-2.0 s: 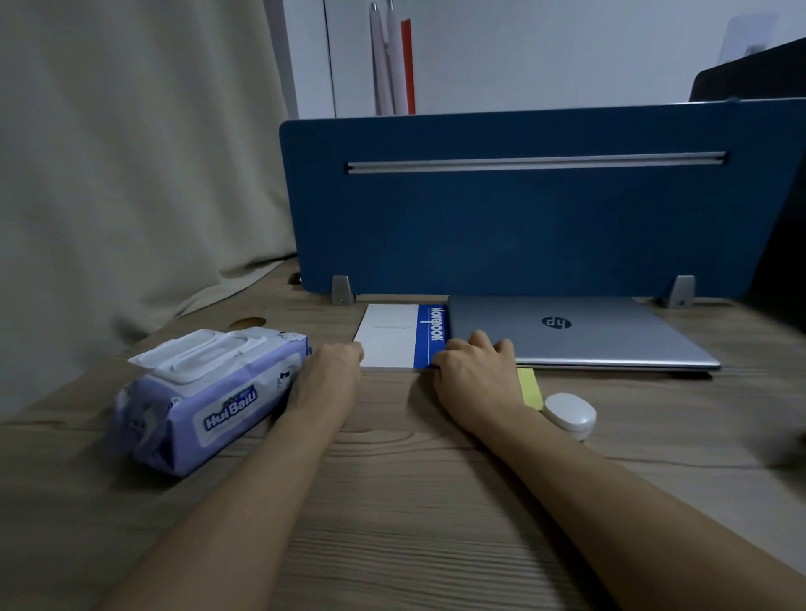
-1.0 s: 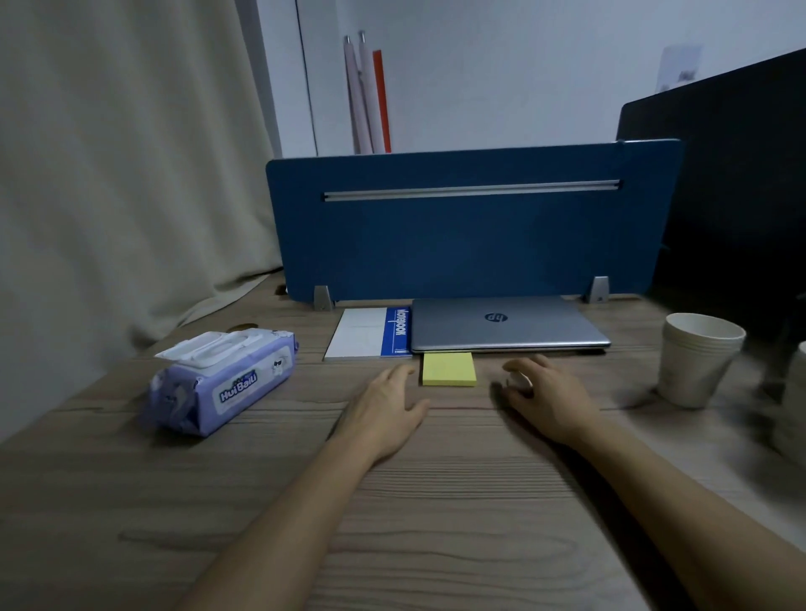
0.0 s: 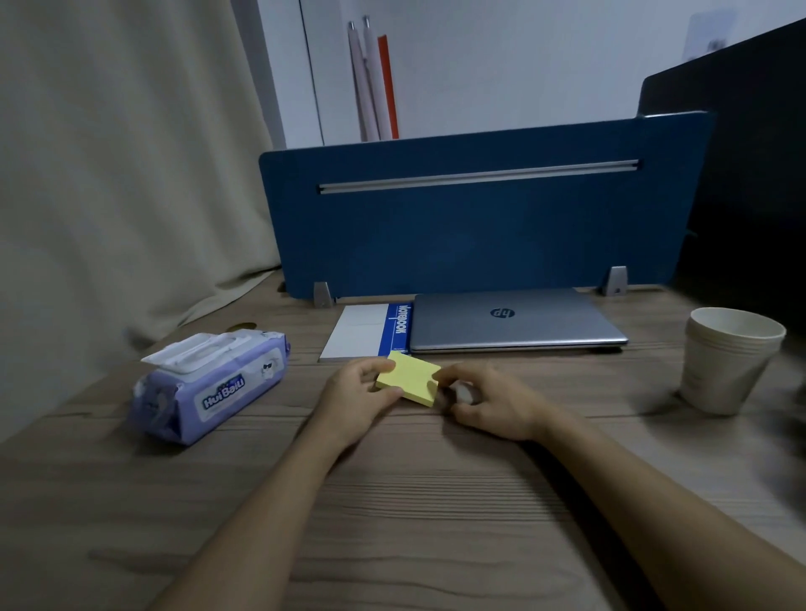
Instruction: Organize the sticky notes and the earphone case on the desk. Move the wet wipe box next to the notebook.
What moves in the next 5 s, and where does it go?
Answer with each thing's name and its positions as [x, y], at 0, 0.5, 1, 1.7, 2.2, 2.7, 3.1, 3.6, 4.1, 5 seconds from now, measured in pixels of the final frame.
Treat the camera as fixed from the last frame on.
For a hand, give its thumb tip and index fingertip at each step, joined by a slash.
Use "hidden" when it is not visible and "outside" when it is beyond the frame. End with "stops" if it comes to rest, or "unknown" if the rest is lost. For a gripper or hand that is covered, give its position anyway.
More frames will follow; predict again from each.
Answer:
yellow sticky note pad: [411, 378] [355, 334] [382, 314] [382, 323] stops
white earphone case: [460, 392] [430, 355] [414, 321] [392, 340] stops
purple wet wipe pack: [212, 383] [212, 383] [212, 383] [212, 383] [212, 383] [225, 378] [237, 380] [245, 371] [258, 364] [325, 307]
left hand: [399, 393]/[394, 362] [348, 344]/[339, 328] [373, 319]/[368, 309] [347, 335]/[356, 317] [304, 371]/[316, 345] [168, 387]/[139, 372] [161, 355]/[168, 354] [223, 380]/[225, 351] [254, 400]/[241, 346] [321, 327]/[318, 293]
right hand: [451, 407]/[435, 381] [405, 369]/[417, 338] [401, 335]/[411, 302] [379, 359]/[384, 326] [347, 408]/[351, 366] [316, 415]/[327, 375] [314, 389]/[327, 361] [314, 383]/[326, 361] [360, 357]/[362, 338] [366, 318]/[379, 326]

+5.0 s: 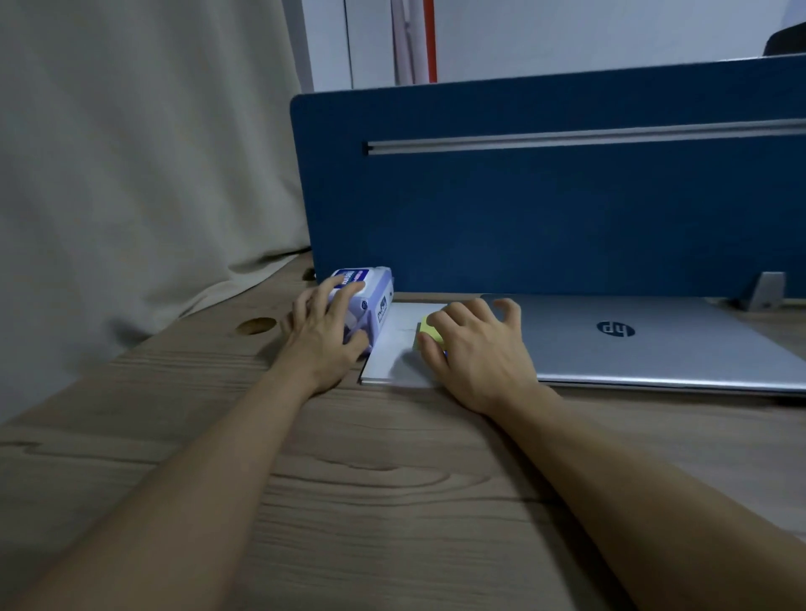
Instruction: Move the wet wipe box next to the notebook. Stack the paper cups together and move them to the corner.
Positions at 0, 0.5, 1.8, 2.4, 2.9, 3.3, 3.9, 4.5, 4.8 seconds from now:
stack of white paper cups: hidden hidden outside outside outside outside outside outside [771, 288]
stack of white paper cups: hidden hidden outside outside outside outside outside outside [777, 251]
left hand: [360, 332]/[358, 288] [392, 369]/[384, 310] outside outside outside outside [797, 418]/[784, 366] [730, 357]/[709, 348] [728, 353]/[704, 344]
right hand: [430, 328]/[442, 339] [472, 356]/[482, 355] outside outside outside outside outside [780, 346]/outside [740, 319]/[771, 310]

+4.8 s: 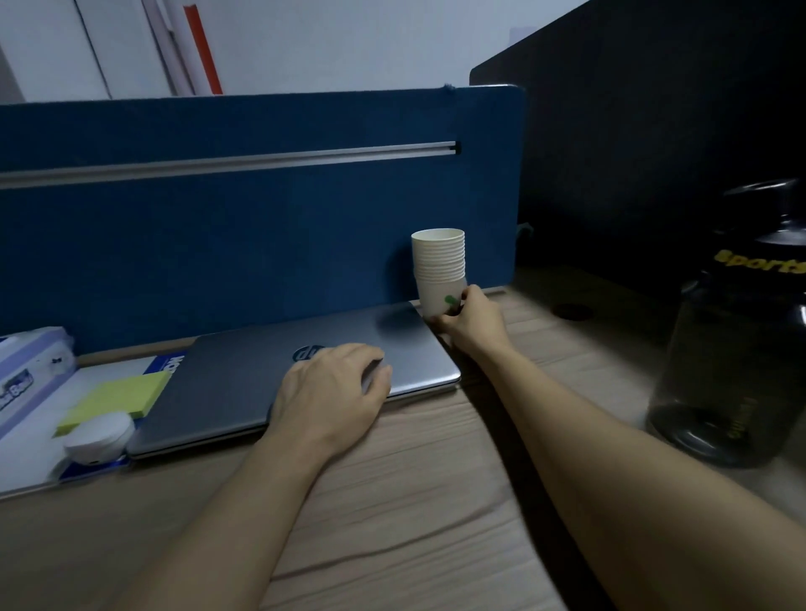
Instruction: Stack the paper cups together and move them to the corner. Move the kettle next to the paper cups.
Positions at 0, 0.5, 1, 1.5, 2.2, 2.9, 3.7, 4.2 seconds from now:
dark translucent sports bottle: [740, 334] [740, 334] [740, 334] [740, 334] [754, 346] [587, 297] [488, 253] [484, 246]
left hand: [383, 364]/[379, 355] [380, 362]/[377, 354] [390, 424]/[391, 400] outside/[451, 525] [472, 598]/[458, 499] [376, 411]/[374, 374] [403, 383]/[382, 352] [402, 379]/[382, 350]
right hand: [431, 320]/[455, 306] [429, 310]/[449, 305] [478, 377]/[507, 360] [682, 530]/[726, 488] [753, 476]/outside [575, 375]/[614, 340] [483, 310]/[510, 300] [476, 306]/[505, 300]

